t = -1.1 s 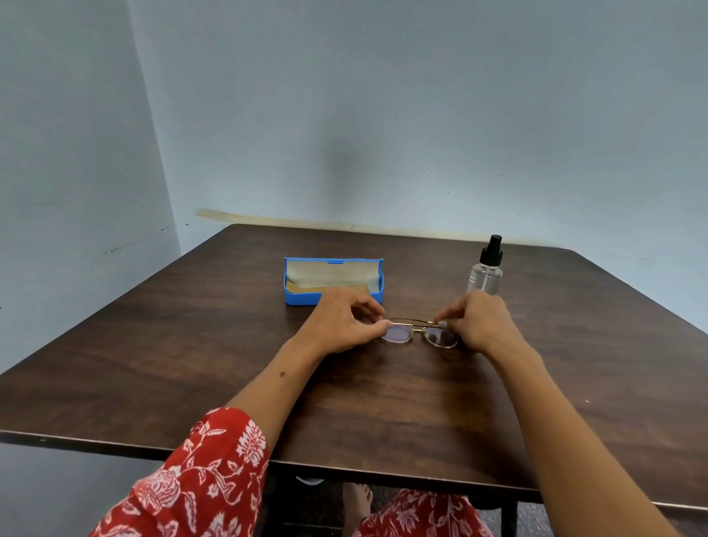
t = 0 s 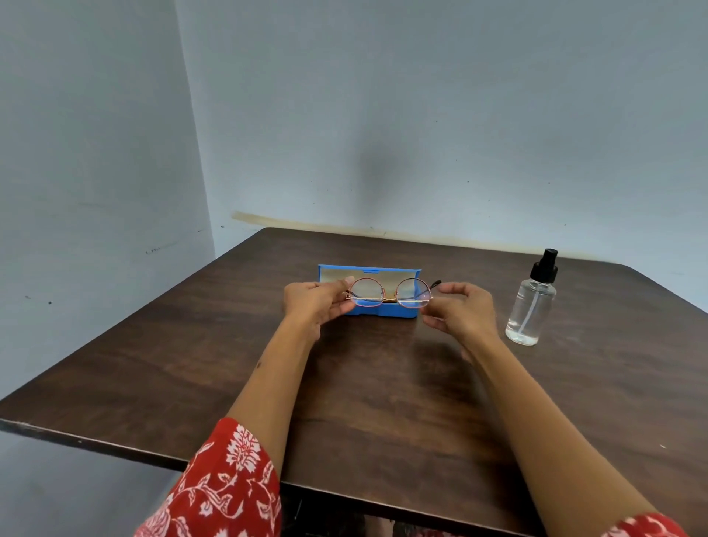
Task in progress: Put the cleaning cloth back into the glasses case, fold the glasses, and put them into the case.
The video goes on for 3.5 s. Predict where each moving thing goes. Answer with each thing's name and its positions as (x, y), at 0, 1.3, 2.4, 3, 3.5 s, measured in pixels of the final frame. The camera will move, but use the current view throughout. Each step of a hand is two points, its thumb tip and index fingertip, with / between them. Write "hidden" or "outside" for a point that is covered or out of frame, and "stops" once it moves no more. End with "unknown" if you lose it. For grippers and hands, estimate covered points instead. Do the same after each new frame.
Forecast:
gold wire-frame glasses: (389, 293) (369, 296) hidden hidden hidden
blue glasses case: (370, 295) (369, 292) (422, 309) stops
left hand: (352, 283)/(342, 287) (326, 268)/(320, 258) (406, 284)/(370, 277) (407, 302)/(381, 285) (406, 299)/(381, 282)
right hand: (424, 307)/(435, 293) (418, 271)/(433, 267) (450, 284)/(475, 295) (440, 303)/(466, 292) (505, 283)/(577, 277)

